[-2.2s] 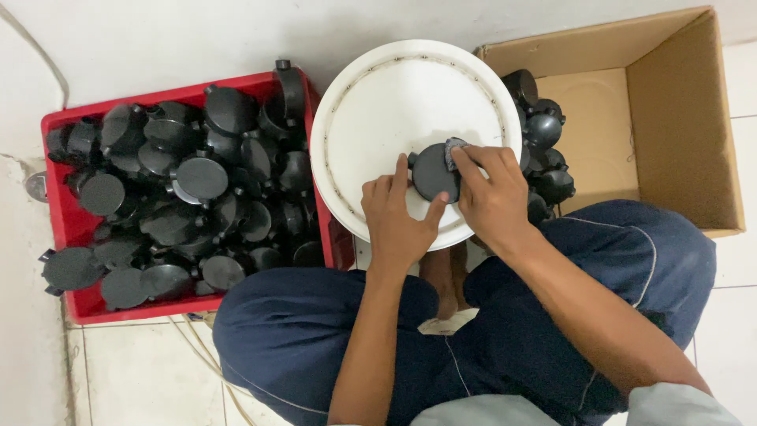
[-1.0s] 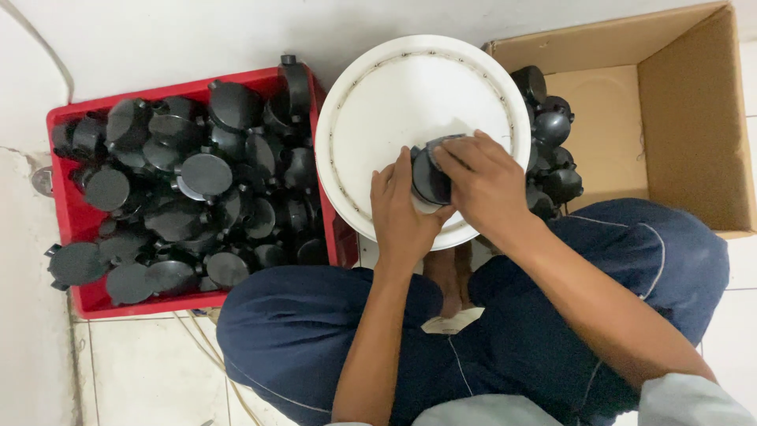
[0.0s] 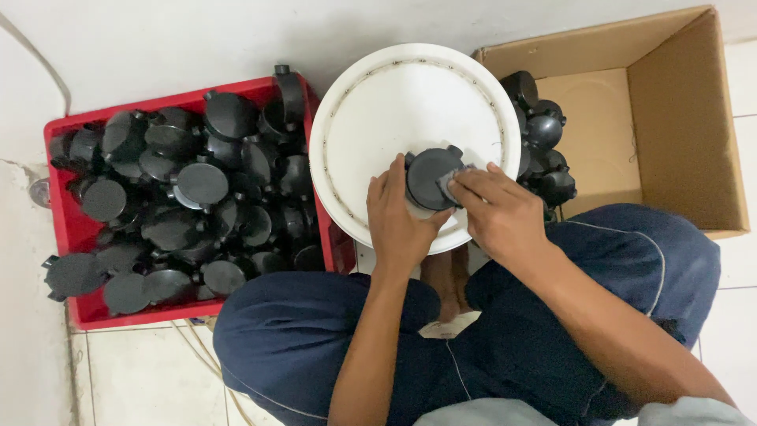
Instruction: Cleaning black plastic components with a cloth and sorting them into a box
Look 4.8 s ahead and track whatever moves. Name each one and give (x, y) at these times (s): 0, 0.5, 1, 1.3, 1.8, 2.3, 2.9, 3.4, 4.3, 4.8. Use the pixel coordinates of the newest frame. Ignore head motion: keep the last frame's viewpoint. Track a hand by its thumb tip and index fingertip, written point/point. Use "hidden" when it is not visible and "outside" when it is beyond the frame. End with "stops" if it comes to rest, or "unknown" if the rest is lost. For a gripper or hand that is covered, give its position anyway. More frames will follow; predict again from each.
round black plastic junction box: (434, 179) (435, 181) (435, 180) (436, 185) (433, 185) (434, 185) (435, 185) (432, 183) (540, 197) (567, 214)
small gray-purple patterned cloth: (451, 185) (446, 195) (438, 198) (448, 163) (456, 162) (464, 176) (465, 180) (456, 192) (435, 178) (435, 178)
left hand: (449, 215)/(400, 157) (445, 216)/(399, 161) (441, 213)/(398, 161) (446, 222)/(402, 161) (448, 218)/(400, 159) (445, 219)/(401, 160) (446, 219)/(403, 158) (440, 221)/(401, 160) (536, 223)/(494, 165) (564, 226)/(546, 239)
right hand: (464, 198)/(451, 187) (461, 213)/(445, 206) (451, 216)/(436, 212) (451, 183)/(438, 176) (461, 182)/(446, 179) (468, 194)/(449, 187) (471, 203)/(453, 194) (461, 215)/(444, 208) (548, 216)/(568, 175) (588, 213)/(593, 200)

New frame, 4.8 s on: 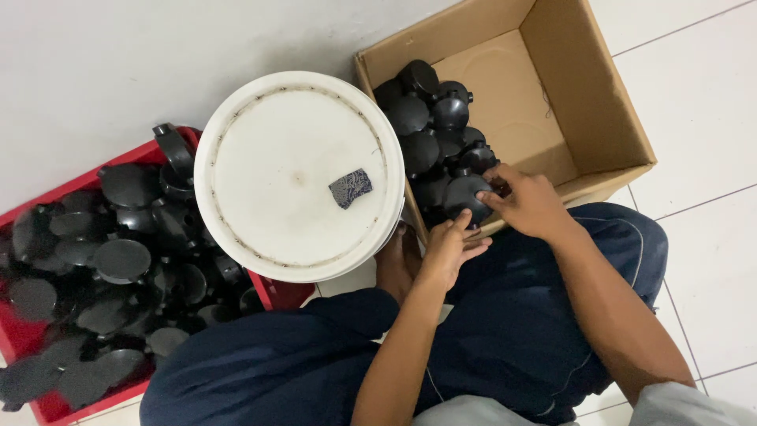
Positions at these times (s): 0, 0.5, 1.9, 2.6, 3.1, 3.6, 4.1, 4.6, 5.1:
small gray-purple patterned cloth: (350, 187) (350, 187) (350, 187) (350, 187) (350, 187) (350, 187) (350, 187) (387, 169) (341, 183)
round black plastic junction box: (168, 342) (168, 342) (168, 342) (158, 333) (171, 315) (221, 276) (287, 228) (316, 215) (311, 218)
left hand: (468, 210)/(465, 223) (457, 212)/(446, 220) (150, 385)/(130, 369) (153, 354)/(109, 344) (129, 342)/(111, 335) (152, 312)/(146, 302) (284, 264)/(225, 225) (336, 258)/(266, 195) (335, 264)/(260, 201)
right hand: (483, 193)/(487, 178) (465, 189)/(463, 181) (151, 389)/(140, 380) (149, 361)/(124, 329) (160, 347)/(160, 308) (223, 317)/(216, 275) (308, 263)/(301, 241) (369, 212)/(347, 194) (316, 217)/(297, 216)

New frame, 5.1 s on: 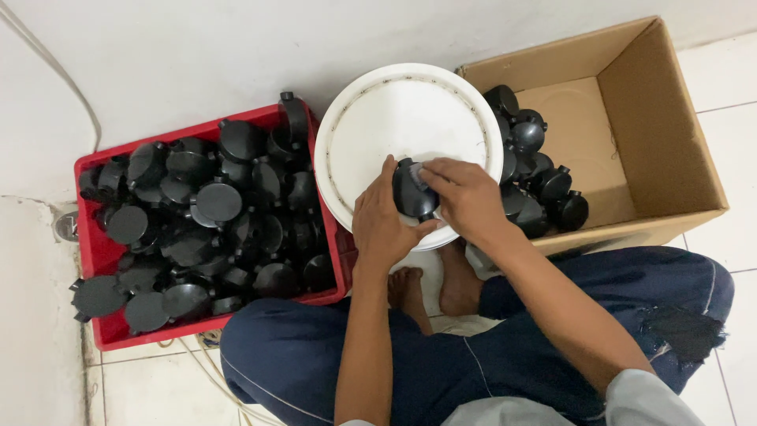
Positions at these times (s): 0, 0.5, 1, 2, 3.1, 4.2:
small gray-purple patterned cloth: (421, 176) (408, 170) (415, 173) (404, 201) (391, 187) (402, 168)
left hand: (440, 227)/(391, 158) (437, 228)/(383, 157) (432, 225)/(375, 161) (428, 220)/(368, 158) (422, 217)/(363, 158) (430, 225)/(363, 158)
right hand: (436, 181)/(418, 178) (424, 180)/(409, 170) (440, 186)/(421, 173) (433, 213)/(413, 207) (413, 195)/(394, 187) (427, 180)/(410, 170)

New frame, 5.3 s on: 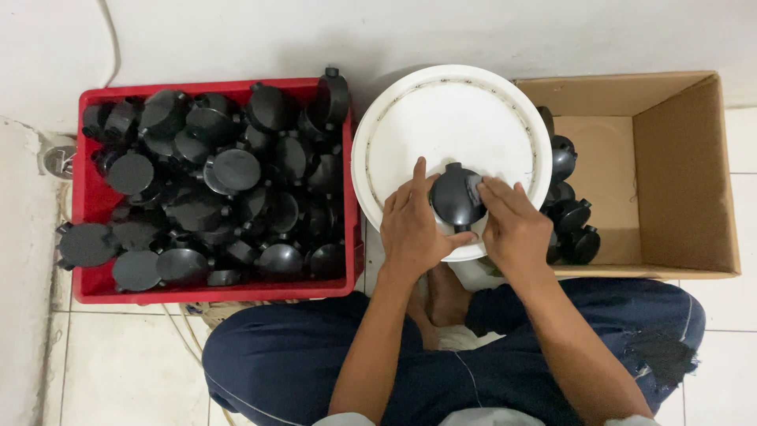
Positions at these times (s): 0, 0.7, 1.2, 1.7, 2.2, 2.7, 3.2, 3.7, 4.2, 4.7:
small gray-purple patterned cloth: (477, 189) (470, 184) (464, 212) (444, 213) (494, 205) (500, 206) (495, 198) (479, 200) (470, 199) (523, 201)
left hand: (467, 240)/(418, 160) (464, 238)/(417, 160) (463, 235)/(419, 160) (454, 221)/(420, 160) (472, 239)/(460, 181) (451, 195)/(448, 192) (474, 228)/(453, 183) (462, 223)/(449, 185) (456, 227)/(451, 185) (463, 224)/(455, 182)
right hand: (493, 206)/(479, 189) (485, 201)/(470, 184) (479, 227)/(460, 212) (459, 225)/(439, 212) (514, 220)/(498, 204) (513, 218)/(504, 197) (501, 208)/(491, 199) (488, 217)/(466, 211) (488, 208)/(468, 198) (524, 212)/(525, 198)

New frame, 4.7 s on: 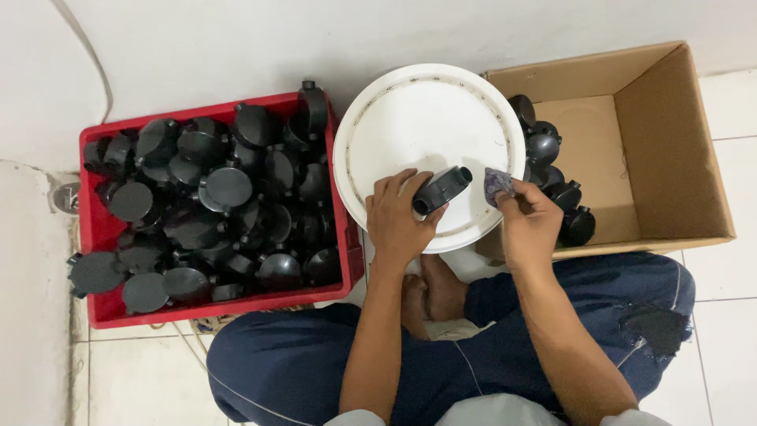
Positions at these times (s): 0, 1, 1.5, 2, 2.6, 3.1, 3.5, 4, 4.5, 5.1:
small gray-purple patterned cloth: (498, 186) (452, 193) (466, 174) (439, 206) (482, 184) (442, 185) (452, 172) (455, 185) (459, 196) (459, 207)
round black plastic junction box: (441, 191) (435, 191) (429, 188) (415, 187) (424, 183) (440, 186) (439, 188) (441, 185) stops
left hand: (443, 214)/(430, 174) (438, 206)/(421, 174) (427, 205)/(418, 172) (416, 202)/(397, 168) (414, 182)/(399, 150) (453, 221)/(420, 146) (453, 222)/(407, 148) (452, 220)/(400, 144) (453, 220)/(400, 144) (454, 220)/(417, 146)
right hand: (501, 197)/(499, 183) (465, 202)/(450, 195) (479, 192)/(474, 175) (442, 203)/(429, 194) (487, 195)/(484, 181) (459, 194)/(443, 183) (471, 184)/(455, 168) (475, 197)/(456, 185) (479, 208)/(460, 199) (478, 218)/(459, 210)

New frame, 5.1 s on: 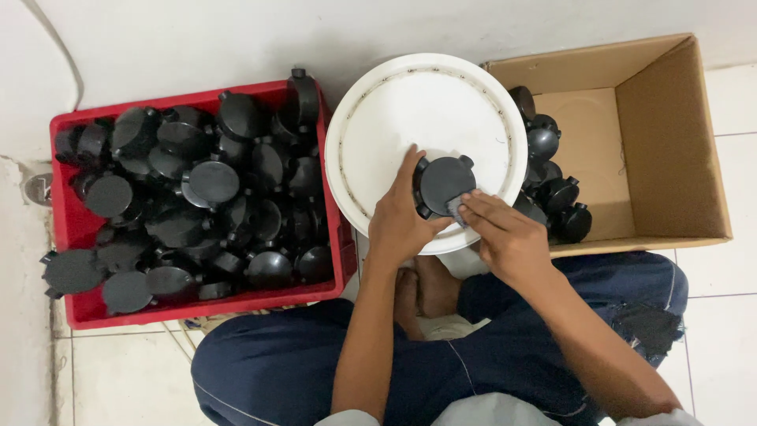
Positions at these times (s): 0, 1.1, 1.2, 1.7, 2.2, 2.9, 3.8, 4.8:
small gray-purple patterned cloth: (459, 208) (483, 182) (483, 187) (492, 191) (487, 193) (474, 213) (482, 205) (474, 197)
round black plastic junction box: (446, 186) (434, 190) (435, 192) (444, 192) (439, 187) (432, 189) (433, 188) (422, 183)
left hand: (453, 223)/(416, 143) (431, 209)/(423, 163) (434, 210)/(428, 164) (437, 205)/(447, 177) (437, 198)/(436, 165) (425, 200)/(445, 181) (437, 196)/(433, 181) (430, 192)/(438, 176)
right hand: (479, 221)/(459, 212) (485, 182)/(474, 171) (491, 187)/(475, 179) (490, 185)/(481, 186) (480, 202)/(477, 186) (474, 209)/(473, 210) (487, 205)/(480, 191) (468, 201)/(466, 192)

